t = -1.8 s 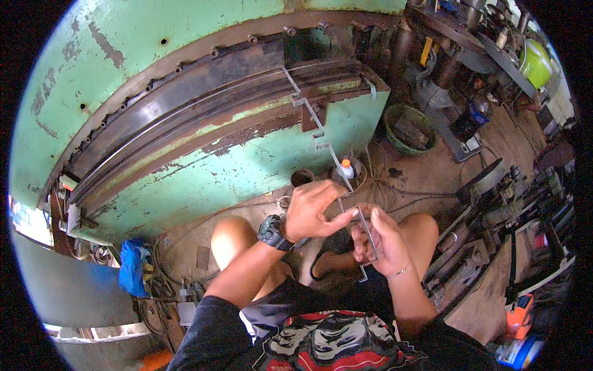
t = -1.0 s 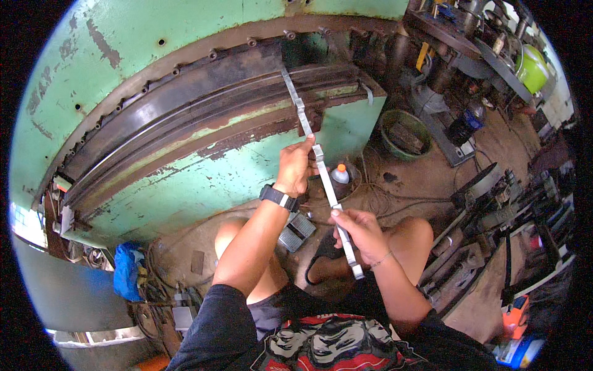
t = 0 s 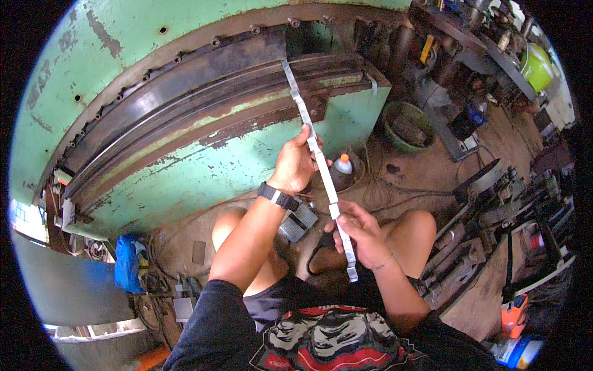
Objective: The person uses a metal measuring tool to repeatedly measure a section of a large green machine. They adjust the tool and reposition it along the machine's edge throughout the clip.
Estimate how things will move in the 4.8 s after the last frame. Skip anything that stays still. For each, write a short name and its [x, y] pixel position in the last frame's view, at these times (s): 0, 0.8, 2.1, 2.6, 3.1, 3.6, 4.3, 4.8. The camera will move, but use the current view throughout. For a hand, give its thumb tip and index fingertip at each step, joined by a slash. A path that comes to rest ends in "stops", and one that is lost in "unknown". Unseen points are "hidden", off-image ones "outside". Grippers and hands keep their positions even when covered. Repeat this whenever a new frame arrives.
bent silver metal strip: [323, 169] [321, 175] [326, 173] [321, 174] [327, 173] [328, 170] [328, 169] [317, 154]
left hand: [304, 125]/[315, 136] [313, 125]/[319, 136] [307, 124]/[327, 136] [314, 131]/[326, 149] [316, 132]/[327, 140] [304, 121]/[306, 117] [298, 97]/[301, 100] [288, 82]/[290, 76]
right hand: [340, 220]/[333, 208] [337, 225]/[338, 209] [330, 216]/[324, 209] [336, 214]/[321, 219] [338, 222]/[327, 228] [330, 232]/[329, 227] [346, 216]/[324, 210] [331, 189]/[310, 186]

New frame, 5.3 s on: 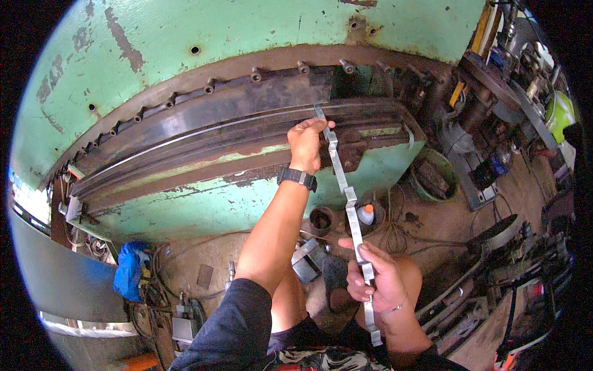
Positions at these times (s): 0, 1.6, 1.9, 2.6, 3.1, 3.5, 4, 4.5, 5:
bent silver metal strip: [351, 206] [353, 207] [353, 206] [354, 205] [365, 197] [370, 195] [380, 181] [383, 185] [374, 202]
left hand: [322, 121]/[325, 120] [323, 119]/[326, 119] [324, 119]/[326, 119] [324, 119]/[326, 118] [321, 112]/[327, 114] [311, 116]/[326, 122] [309, 121]/[322, 123] [314, 123]/[327, 126] [327, 124]/[337, 128]

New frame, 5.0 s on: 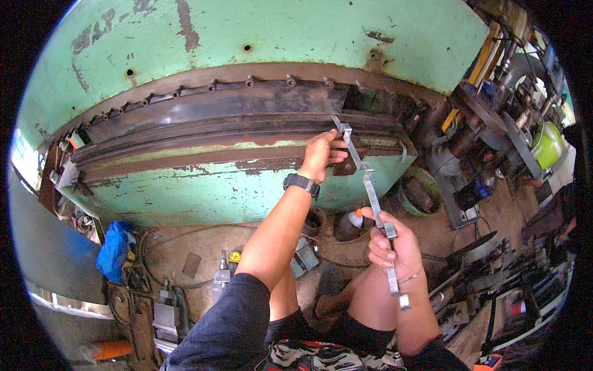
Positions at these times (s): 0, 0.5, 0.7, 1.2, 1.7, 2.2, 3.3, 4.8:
bent silver metal strip: [371, 193] [377, 195] [373, 196] [356, 207] [352, 211] [366, 219] [396, 237] [413, 191]
left hand: [333, 129]/[341, 135] [362, 144]/[365, 142] [370, 152]/[372, 151] [369, 169]/[364, 158] [367, 177]/[358, 159] [371, 186]/[364, 173] [356, 184]/[352, 177] [356, 164]/[357, 164]
right hand: [385, 214]/[364, 211] [382, 225]/[371, 224] [366, 242]/[364, 239] [342, 255]/[345, 252] [332, 252]/[335, 250] [352, 262]/[350, 255] [412, 278]/[393, 270] [461, 203]/[459, 197]

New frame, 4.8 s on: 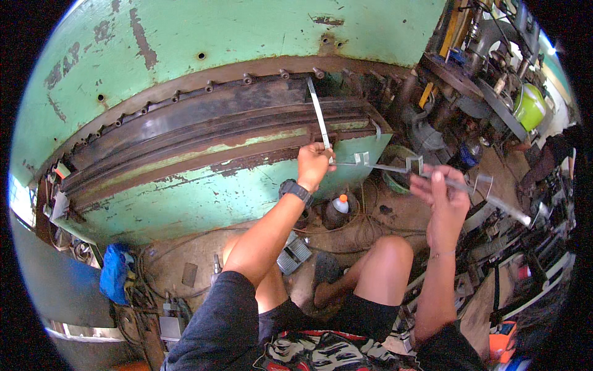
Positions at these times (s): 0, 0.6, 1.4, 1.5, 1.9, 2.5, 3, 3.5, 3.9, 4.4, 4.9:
bent silver metal strip: [389, 168] [349, 85] [325, 72] [324, 73] [331, 73] [372, 93] [365, 148] [338, 161] [312, 136] [307, 140] [304, 149]
left hand: [330, 149]/[331, 150] [323, 137]/[321, 133] [317, 130]/[311, 126] [315, 129]/[313, 125] [320, 131]/[319, 125] [344, 139]/[350, 137] [311, 128]/[319, 125] [322, 134]/[319, 127] [309, 137]/[308, 137] [308, 134]/[306, 136] [304, 129]/[306, 129]
right hand: [438, 172]/[436, 166] [363, 27]/[367, 33] [325, 9]/[335, 14] [325, 9]/[334, 14] [334, 14]/[342, 18] [391, 32]/[396, 38] [422, 171]/[409, 173] [358, 198]/[342, 212] [311, 176]/[315, 169] [304, 154]/[299, 153] [304, 153]/[297, 153]

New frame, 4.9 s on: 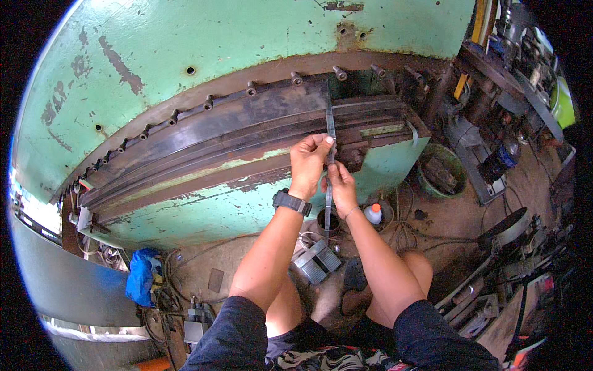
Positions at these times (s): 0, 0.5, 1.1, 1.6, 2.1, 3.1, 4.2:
bent silver metal strip: [331, 160] [334, 160] [336, 159] [332, 170] [328, 167] [330, 171] [332, 175]
left hand: [330, 139]/[331, 138] [331, 141]/[334, 142] [336, 147]/[334, 150] [332, 137]/[328, 142] [326, 139]/[323, 143] [327, 130]/[324, 137] [324, 122]/[321, 133]
right hand: [331, 164]/[324, 163] [334, 166]/[327, 164] [335, 172]/[329, 166] [334, 162]/[325, 163] [328, 164]/[322, 160] [330, 156]/[329, 164] [330, 149]/[330, 167]

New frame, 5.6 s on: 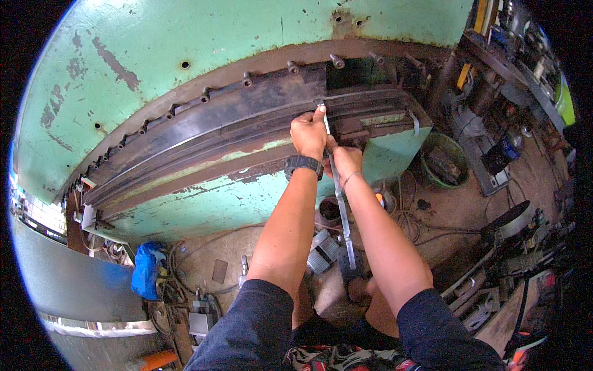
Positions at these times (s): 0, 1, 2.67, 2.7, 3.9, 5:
bent silver metal strip: [336, 184] [336, 183] [352, 189] [351, 190] [350, 190] [357, 191]
left hand: [320, 108]/[317, 123] [320, 108]/[317, 125] [334, 153]/[333, 148] [334, 154]/[333, 149] [324, 143]/[321, 137] [317, 144]/[316, 138]
right hand: [326, 136]/[327, 154] [327, 136]/[326, 155] [337, 128]/[340, 148] stops

